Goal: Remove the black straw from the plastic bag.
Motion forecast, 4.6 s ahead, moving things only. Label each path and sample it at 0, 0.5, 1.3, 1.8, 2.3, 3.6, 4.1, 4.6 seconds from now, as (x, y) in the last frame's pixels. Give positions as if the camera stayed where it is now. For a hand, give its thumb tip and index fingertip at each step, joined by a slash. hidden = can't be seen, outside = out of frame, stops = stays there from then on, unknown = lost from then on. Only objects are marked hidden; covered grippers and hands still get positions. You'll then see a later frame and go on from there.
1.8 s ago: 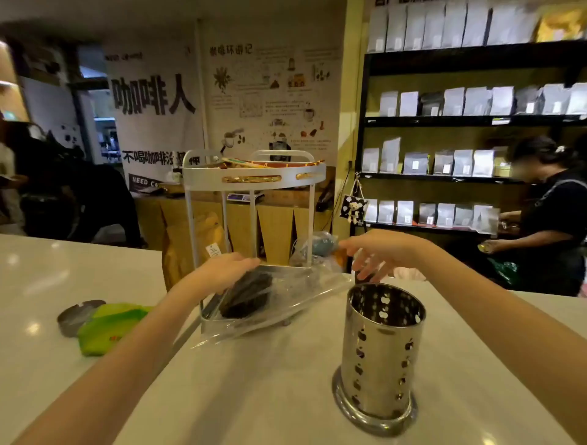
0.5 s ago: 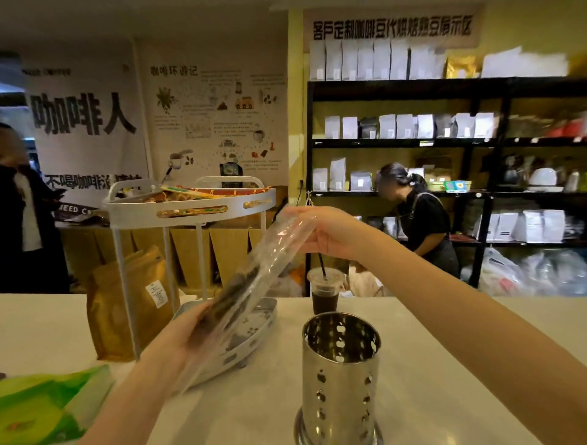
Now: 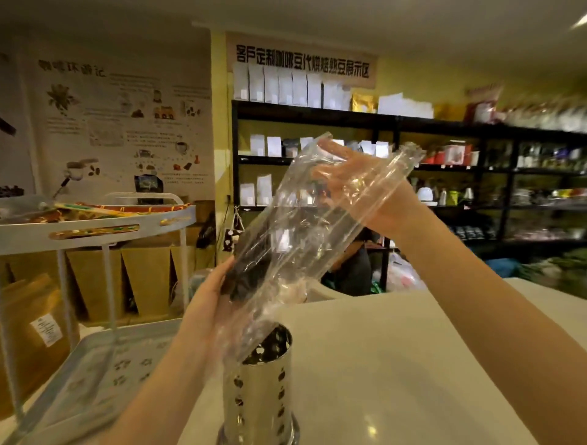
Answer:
clear plastic bag: (289, 302) (408, 306) (397, 415) (385, 414) (391, 415) (396, 420) (412, 422) (408, 418)
bundle of black straws: hidden (338, 303) (332, 372) (333, 388) stops

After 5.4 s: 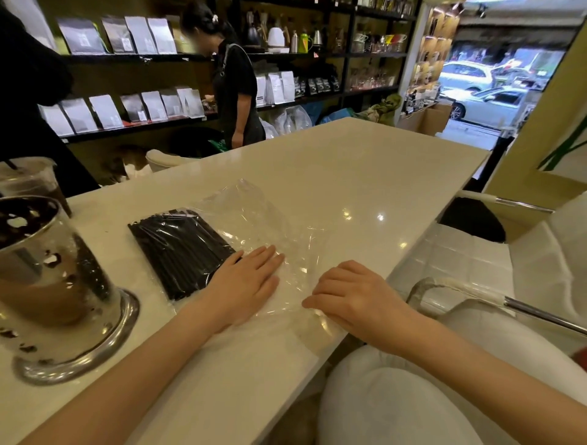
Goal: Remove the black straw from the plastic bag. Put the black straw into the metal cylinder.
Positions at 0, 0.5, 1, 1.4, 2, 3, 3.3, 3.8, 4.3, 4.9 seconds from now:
clear plastic bag: (257, 252) (261, 270) (259, 285) (267, 301) (246, 298) (241, 183) (220, 146) (164, 161) (126, 114) (76, 91)
bundle of black straws: (182, 252) (182, 252) (182, 252) (182, 252) (191, 253) (179, 214) (118, 182) outside outside outside
left hand: (277, 274)/(284, 247) (279, 273)/(284, 248) (305, 276)/(309, 248) (266, 254)/(266, 234) (169, 262)/(150, 255) (168, 216)/(207, 223) (76, 157)/(138, 154) outside outside outside
right hand: (316, 310)/(304, 306) (325, 343)/(309, 330) (332, 283)/(327, 273) (308, 247)/(307, 239) (252, 221)/(268, 220) outside/(138, 2) outside outside outside outside

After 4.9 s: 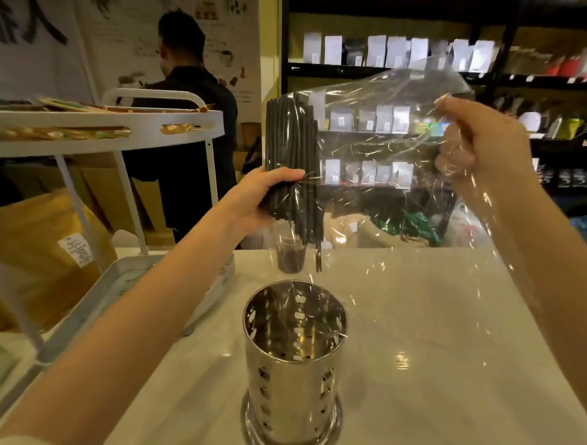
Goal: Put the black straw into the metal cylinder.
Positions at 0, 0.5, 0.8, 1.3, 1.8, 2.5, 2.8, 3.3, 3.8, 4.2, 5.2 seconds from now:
clear plastic bag: (390, 206) (362, 188) (354, 158) (363, 123) (389, 91) (419, 82) (411, 81) (391, 48) (401, 17) outside (405, 77)
bundle of black straws: (293, 170) (274, 221) (275, 219) (282, 250) (286, 292) (288, 299) (293, 309) stops
left hand: (305, 176)/(308, 173) (280, 187)/(274, 162) (277, 189)/(265, 155) (283, 186)/(266, 108) (270, 140)/(267, 73) (243, 163)/(277, 160) (234, 154)/(261, 143) (226, 147)/(256, 135) (228, 117)/(256, 109) (226, 115)/(263, 112) (263, 201)/(288, 194)
right hand: (444, 99)/(436, 108) (426, 123)/(430, 136) (418, 138)/(420, 136) (418, 156)/(420, 165) (428, 140)/(434, 167) (462, 115)/(458, 140) (458, 105)/(457, 125) (458, 94)/(450, 113) (471, 59)/(467, 87) (476, 71)/(473, 99) (474, 92)/(468, 111)

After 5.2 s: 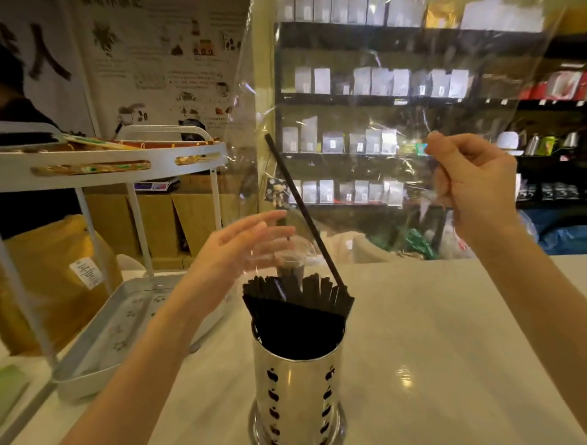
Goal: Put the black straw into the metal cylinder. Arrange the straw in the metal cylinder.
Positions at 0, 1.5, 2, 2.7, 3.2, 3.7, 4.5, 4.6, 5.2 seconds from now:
clear plastic bag: (376, 124) (375, 86) (476, 58) (480, 399) (455, 428) (427, 405) stops
left hand: (268, 220)/(288, 214) (244, 134)/(268, 132) (369, 139)/(335, 51) (383, 391)/(397, 411) (395, 430)/(391, 437) (462, 386)/(467, 333) (302, 299)/(318, 270) (281, 314)/(292, 241) (320, 331)/(321, 287)
right hand: (436, 128)/(432, 143) (474, 23)/(465, 51) (532, 64)/(526, 91) (474, 293)/(491, 313) (463, 334)/(484, 307) (376, 307)/(363, 269) (296, 323)/(278, 287) (297, 322)/(278, 289) (298, 301)/(282, 280)

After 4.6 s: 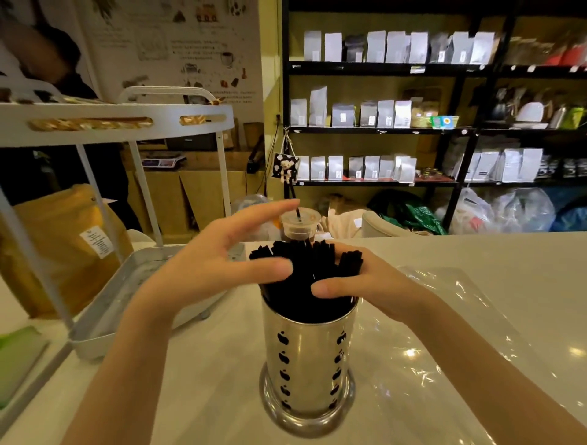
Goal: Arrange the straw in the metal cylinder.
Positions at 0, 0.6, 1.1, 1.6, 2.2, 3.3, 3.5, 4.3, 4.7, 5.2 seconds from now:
bundle of black straws: (307, 280) (317, 272) (311, 288) (311, 292) (313, 296) stops
single black straw: hidden hidden hidden (335, 263) (346, 191) hidden hidden hidden hidden hidden
single black straw: hidden hidden hidden hidden hidden (345, 287) (349, 276) (327, 162) (254, 221) hidden
left hand: (295, 271)/(305, 200) (334, 292)/(335, 248) (322, 328)/(331, 233) (330, 332)/(341, 232) (267, 218)/(280, 200) (330, 251)/(341, 277) (341, 258)/(354, 272) (231, 178)/(235, 155) (177, 133)/(170, 117) (332, 251)/(343, 235)
right hand: (310, 285)/(289, 253) (312, 263)/(295, 241) (323, 303)/(323, 264) (349, 276)/(323, 232) (399, 172)/(415, 158) (345, 297)/(335, 268) (349, 280)/(341, 255) (426, 148)/(430, 138) (359, 245)/(337, 244) (353, 303)/(345, 279)

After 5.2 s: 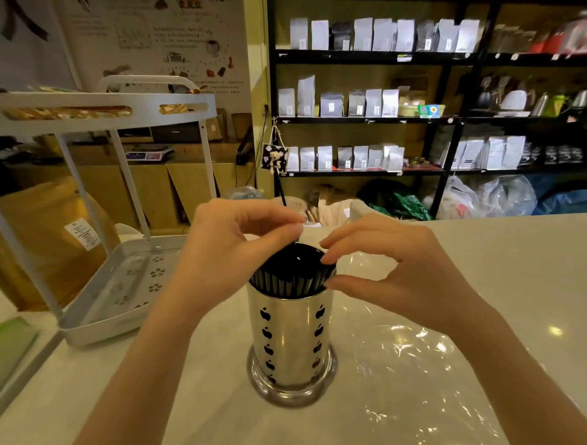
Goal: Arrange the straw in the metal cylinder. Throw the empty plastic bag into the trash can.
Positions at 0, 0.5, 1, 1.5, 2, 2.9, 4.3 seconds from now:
bundle of black straws: (292, 275) (292, 275) (292, 275) (292, 275) (292, 275) (290, 264) (250, 266)
single black straw: hidden (323, 252) (366, 151) (224, 183) (294, 251) hidden hidden
left hand: (306, 232)/(316, 217) (305, 235)/(325, 240) (289, 240)/(310, 211) (148, 128)/(138, 108) (298, 238)/(318, 228) unknown
right hand: (326, 280)/(319, 259) (325, 238)/(318, 228) (460, 52)/(463, 43) (314, 234)/(310, 234) (313, 260)/(292, 229) (289, 271)/(267, 259) (475, 327)/(497, 311)

